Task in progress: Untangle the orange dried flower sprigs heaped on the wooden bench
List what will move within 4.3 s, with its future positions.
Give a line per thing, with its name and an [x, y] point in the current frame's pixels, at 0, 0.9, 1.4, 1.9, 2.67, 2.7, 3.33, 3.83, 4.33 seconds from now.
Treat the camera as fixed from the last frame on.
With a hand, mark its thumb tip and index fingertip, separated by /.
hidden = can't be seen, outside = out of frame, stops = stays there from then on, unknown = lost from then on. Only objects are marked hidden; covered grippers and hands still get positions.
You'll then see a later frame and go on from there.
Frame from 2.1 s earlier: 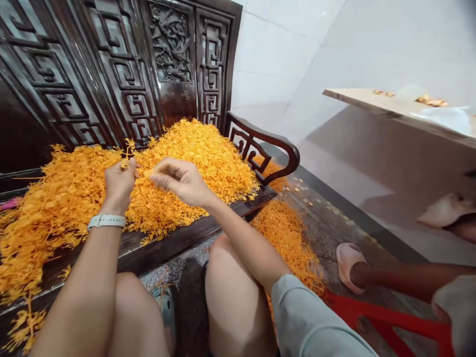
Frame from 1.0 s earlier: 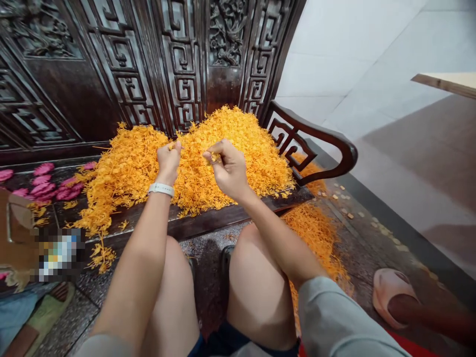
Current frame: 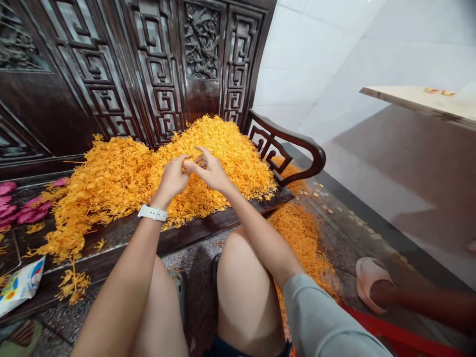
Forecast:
small orange flower sprig: [187, 165] [190, 163] [183, 163] [134, 161] [161, 157] [160, 155] hidden hidden hidden
tangled bunch of orange flower sprigs: [73, 284] [73, 284] [73, 284] [73, 284] [73, 284] [73, 284] [73, 284] [73, 284] [75, 274]
left hand: [190, 167]/[192, 158] [192, 157]/[190, 166] [182, 156]/[182, 161] [112, 136]/[121, 138] [147, 132]/[162, 138] [148, 132]/[164, 139] [139, 177]/[133, 171] [63, 231]/[42, 237] [80, 269]/[75, 282]
right hand: [188, 162]/[192, 147] [185, 164]/[191, 165] [179, 163]/[188, 174] [191, 151]/[192, 141] [160, 188]/[166, 186] [162, 188]/[167, 186] [171, 171]/[172, 178] [124, 229]/[129, 226] [90, 245]/[78, 230]

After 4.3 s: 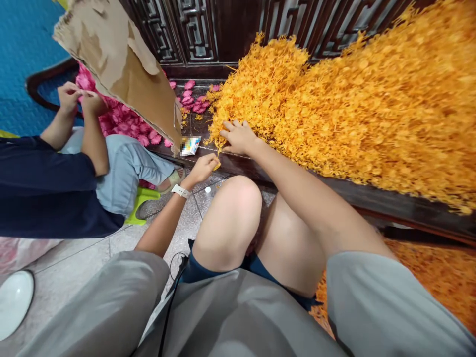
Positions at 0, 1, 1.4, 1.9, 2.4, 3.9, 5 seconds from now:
tangled bunch of orange flower sprigs: [216, 162] [193, 115] [188, 102] [216, 104] [223, 115] hidden outside
left hand: [219, 161]/[215, 167] [178, 109]/[184, 114] [169, 94]/[178, 97] [207, 76]/[218, 90] [214, 90]/[218, 107] unknown

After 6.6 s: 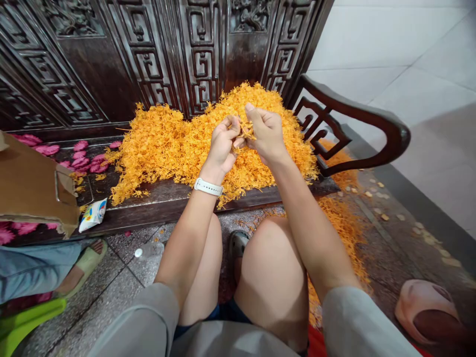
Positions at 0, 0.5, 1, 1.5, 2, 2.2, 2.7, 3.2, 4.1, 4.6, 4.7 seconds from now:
tangled bunch of orange flower sprigs: [245, 130] [247, 122] [238, 123] [237, 126] [243, 136] [242, 136] [240, 137] [231, 129] [225, 121] [234, 128] [235, 129]
left hand: [238, 111]/[242, 112] [246, 112]/[238, 114] [242, 110]/[232, 112] [247, 116]/[235, 118] [237, 114]/[236, 115] [237, 112]/[235, 117] [234, 115]/[232, 119] [228, 111]/[227, 117] [237, 115]/[224, 116] [245, 118]/[231, 121] [245, 119]/[231, 122]
right hand: [256, 98]/[241, 124] [259, 96]/[251, 118] [241, 109]/[248, 125] [239, 111]/[247, 129] [249, 103]/[240, 128] [247, 102]/[238, 127] [240, 101]/[238, 123] [302, 74]/[277, 111] [235, 131]/[236, 127] [238, 126]/[240, 125] [238, 129]/[240, 132]

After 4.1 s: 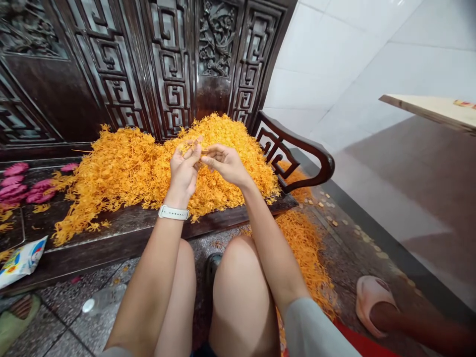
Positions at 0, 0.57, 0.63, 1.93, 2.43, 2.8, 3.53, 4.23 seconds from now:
tangled bunch of orange flower sprigs: [192, 148] [201, 155] [202, 155] [188, 148] [190, 152] [195, 154] [192, 157] [159, 146]
left hand: [203, 143]/[192, 143] [210, 147]/[198, 148] [210, 147]/[198, 149] [169, 133]/[195, 133] [206, 150]/[200, 139] [214, 152]/[205, 143] [203, 151]/[204, 156] [152, 132]/[171, 135]
right hand: [201, 158]/[203, 153] [204, 154]/[206, 151] [204, 156]/[208, 157] [222, 145]/[226, 133] [228, 149]/[230, 137] [228, 143]/[224, 136] [241, 142]/[243, 146] [208, 152]/[210, 139]

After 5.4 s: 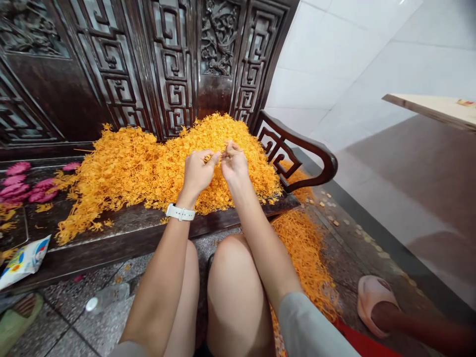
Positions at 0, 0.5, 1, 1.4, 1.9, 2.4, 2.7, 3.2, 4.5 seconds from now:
tangled bunch of orange flower sprigs: [213, 158] [183, 118] [181, 129] [203, 119] [217, 143] [207, 160] [188, 156] [187, 146] [207, 151]
left hand: [224, 152]/[222, 163] [189, 134]/[191, 137] [182, 134]/[197, 135] [204, 142]/[214, 132] [218, 152]/[213, 140] [202, 158]/[190, 149] [192, 156]/[176, 158] [197, 138]/[184, 139] [220, 150]/[213, 146]
right hand: [225, 143]/[229, 141] [237, 139]/[242, 135] [190, 158]/[194, 151] [205, 143]/[208, 151] [210, 145]/[220, 145] [201, 167]/[206, 168] [207, 221]/[203, 217] [229, 144]/[224, 149] [216, 147]/[221, 161]

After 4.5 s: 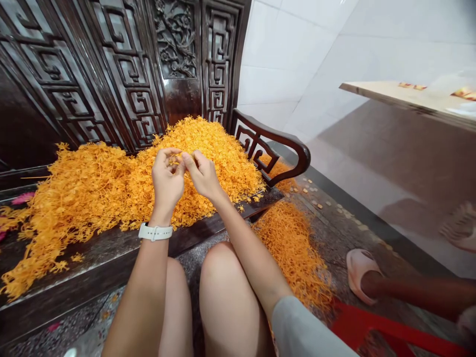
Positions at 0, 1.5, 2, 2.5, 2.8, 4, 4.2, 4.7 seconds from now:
tangled bunch of orange flower sprigs: [175, 161] [182, 172] [177, 179] [150, 164] [156, 161] [181, 161] [189, 161] [185, 161]
left hand: [188, 158]/[180, 154] [193, 177]/[184, 166] [185, 180]/[172, 169] [151, 150]/[145, 154] [161, 149]/[151, 154] [202, 164]/[208, 171] [200, 165]/[199, 181] [182, 153]/[184, 158]
right hand: [182, 155]/[192, 169] [180, 160]/[188, 179] [197, 147]/[204, 173] [208, 145]/[210, 146] [170, 160]/[173, 169] [192, 153]/[183, 146] [188, 162]/[192, 151] [188, 165]/[202, 154]

